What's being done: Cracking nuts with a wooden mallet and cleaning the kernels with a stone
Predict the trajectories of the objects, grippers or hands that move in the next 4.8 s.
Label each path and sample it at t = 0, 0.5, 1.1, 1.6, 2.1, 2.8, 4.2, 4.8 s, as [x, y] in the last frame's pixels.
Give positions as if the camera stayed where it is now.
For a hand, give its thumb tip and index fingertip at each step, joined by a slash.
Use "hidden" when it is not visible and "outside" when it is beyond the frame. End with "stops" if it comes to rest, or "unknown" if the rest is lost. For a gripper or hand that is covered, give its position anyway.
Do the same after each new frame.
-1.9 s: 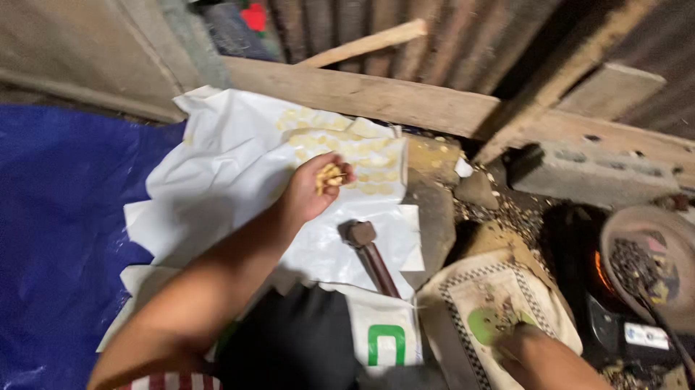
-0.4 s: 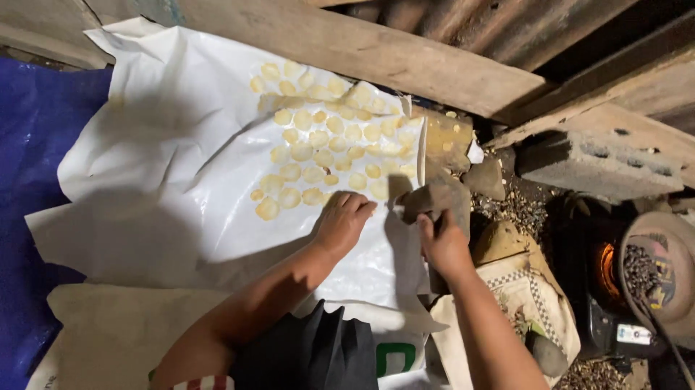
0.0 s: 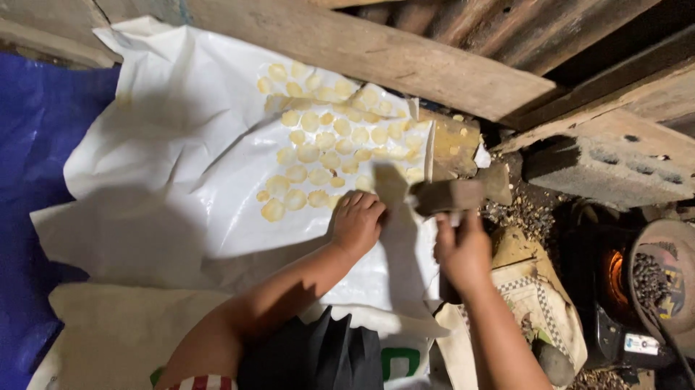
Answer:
hammer with wooden handle: [451, 208] [411, 220] [395, 216] [387, 200] [384, 212] [372, 217] [329, 222] [314, 208]
left hand: [380, 220]/[380, 212] [363, 218]/[367, 210] [348, 237]/[344, 210] [341, 237]/[338, 232] [343, 227]/[341, 222] [325, 228]/[324, 223] [291, 224]/[285, 219] [284, 229]/[276, 224]
right hand: [429, 218]/[447, 218] [399, 230]/[416, 231] [384, 222]/[405, 219] [380, 213]/[400, 212] [376, 223]/[395, 223] [369, 227]/[386, 229] [327, 234]/[348, 224] [315, 223]/[336, 217]

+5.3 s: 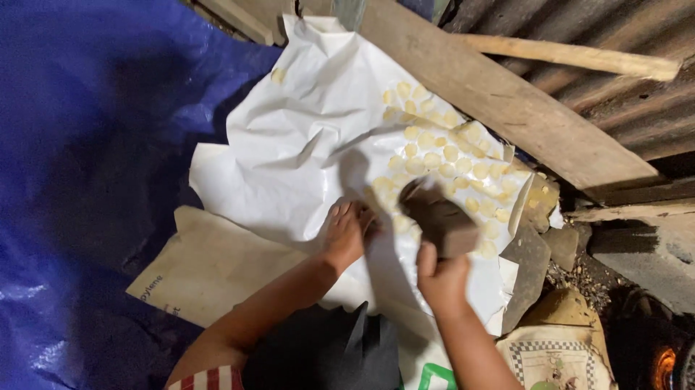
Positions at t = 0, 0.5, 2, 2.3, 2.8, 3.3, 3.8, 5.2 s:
hammer with wooden handle: [443, 230] [422, 216] [577, 336] [583, 332] [535, 301] [459, 330] [493, 288] [529, 302]
white plastic sheet with flattened chips: [353, 171] [353, 171] [353, 171] [353, 171] [362, 166] [363, 175] [388, 169] outside
left hand: [375, 225]/[372, 221] [358, 226]/[362, 205] [492, 280]/[496, 274] [503, 274]/[496, 270] [385, 166]/[391, 163] [414, 154]/[403, 143] [446, 94]/[437, 95] outside
right hand: [429, 244]/[430, 239] [411, 232]/[420, 238] [550, 334]/[551, 349] [545, 328]/[546, 329] [510, 299]/[524, 313] [444, 349]/[462, 342] [471, 304]/[483, 303] outside

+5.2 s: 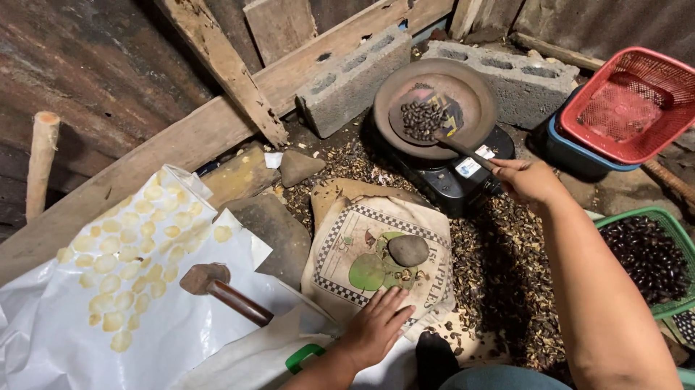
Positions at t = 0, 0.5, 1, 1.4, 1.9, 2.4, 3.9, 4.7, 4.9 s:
slotted metal ladle: [440, 136] [445, 133] [449, 118] [444, 122] [440, 140] [431, 201] [681, 282] [629, 276] [630, 277]
scoopful of dark nuts: [421, 118] [430, 112] [432, 94] [425, 96] [430, 117] [403, 182] [358, 238] stops
left hand: [404, 329]/[411, 305] [405, 334]/[412, 329] [375, 294]/[355, 260] [374, 293]/[356, 258] [375, 291]/[356, 258] [389, 286]/[347, 245] [368, 293]/[334, 262] [363, 297]/[334, 262] [363, 296]/[335, 261]
right hand: [499, 173]/[491, 168] [499, 171]/[491, 164] [514, 166]/[505, 158] [501, 169]/[492, 162] [504, 184]/[494, 177] [522, 240]/[508, 225] [638, 344]/[664, 327] [615, 325]/[613, 314] [616, 329]/[612, 318]

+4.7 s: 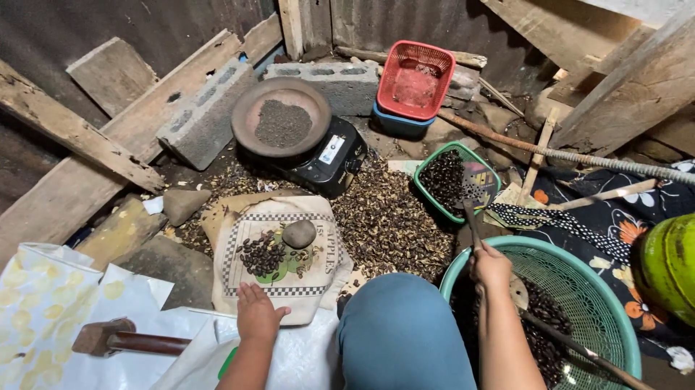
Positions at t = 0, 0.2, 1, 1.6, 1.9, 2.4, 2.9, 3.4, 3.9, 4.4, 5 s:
slotted metal ladle: [468, 206] [468, 206] [468, 196] [343, 121] [316, 109] [293, 107] [294, 130] [270, 105] [298, 116] [282, 121] [282, 121]
round grey stone: [299, 233] [299, 233] [299, 233] [299, 233] [299, 233] [299, 233] [299, 233] [299, 233] [299, 233] [300, 227] [295, 248]
scoopful of dark nuts: hidden hidden [454, 173] [323, 111] [276, 124] [272, 116] [270, 121] [262, 117] [253, 129] stops
left hand: [289, 309]/[251, 286] [289, 307]/[251, 285] [290, 305]/[252, 283] [289, 303]/[254, 278] [293, 308]/[255, 281] [297, 315]/[259, 287] [299, 316]/[260, 288] [298, 320]/[258, 291] [299, 318]/[260, 290] [290, 265]/[287, 254] [277, 256]/[270, 243]
right hand: [478, 247]/[477, 240] [480, 250]/[476, 244] [496, 251]/[492, 243] [389, 155]/[384, 149] [360, 149]/[354, 125] [345, 149]/[344, 137] [336, 150]/[336, 151] [339, 155]/[334, 135] [345, 156]/[346, 135] [301, 223]/[299, 213] [298, 258]/[290, 242]

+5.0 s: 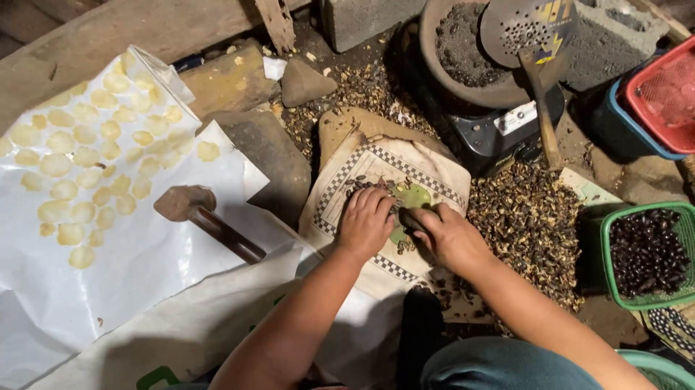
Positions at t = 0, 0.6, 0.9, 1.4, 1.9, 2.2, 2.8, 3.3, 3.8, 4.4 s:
round grey stone: [418, 220] [434, 212] [419, 216] [422, 204] [418, 207] [435, 203] [428, 206] [422, 196] [415, 203] [408, 199]
left hand: [391, 215]/[392, 199] [406, 211]/[400, 208] [398, 215]/[396, 199] [398, 210]/[396, 202] [392, 218]/[388, 203] [386, 215]/[385, 204] [368, 205]/[371, 192] [347, 196]/[356, 189] [362, 178]/[367, 175] [374, 189]/[375, 175]
right hand: [416, 232]/[414, 209] [436, 222]/[441, 198] [419, 230]/[419, 205] [420, 212]/[427, 194] [421, 219]/[425, 190] [433, 211]/[443, 191] [432, 224]/[431, 198] [422, 204]/[432, 186] [419, 220]/[419, 196] [411, 211]/[412, 189]

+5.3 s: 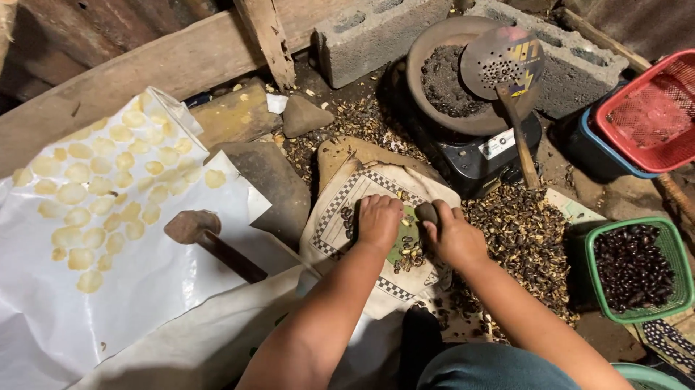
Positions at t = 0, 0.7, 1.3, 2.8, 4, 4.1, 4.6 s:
round grey stone: [428, 214] [412, 205] [391, 204] [418, 218] [435, 221] [438, 220] [489, 246]
left hand: [403, 214]/[399, 210] [344, 214]/[349, 208] [378, 250]/[375, 251] [352, 251]/[359, 244] [400, 278]/[394, 269] [400, 275]/[395, 267] [409, 240]/[408, 232]
right hand: [427, 225]/[435, 203] [411, 215]/[416, 200] [386, 215]/[396, 198] [420, 233]/[424, 211] [434, 228]/[440, 207] [437, 229]/[443, 211] [480, 258]/[497, 242]

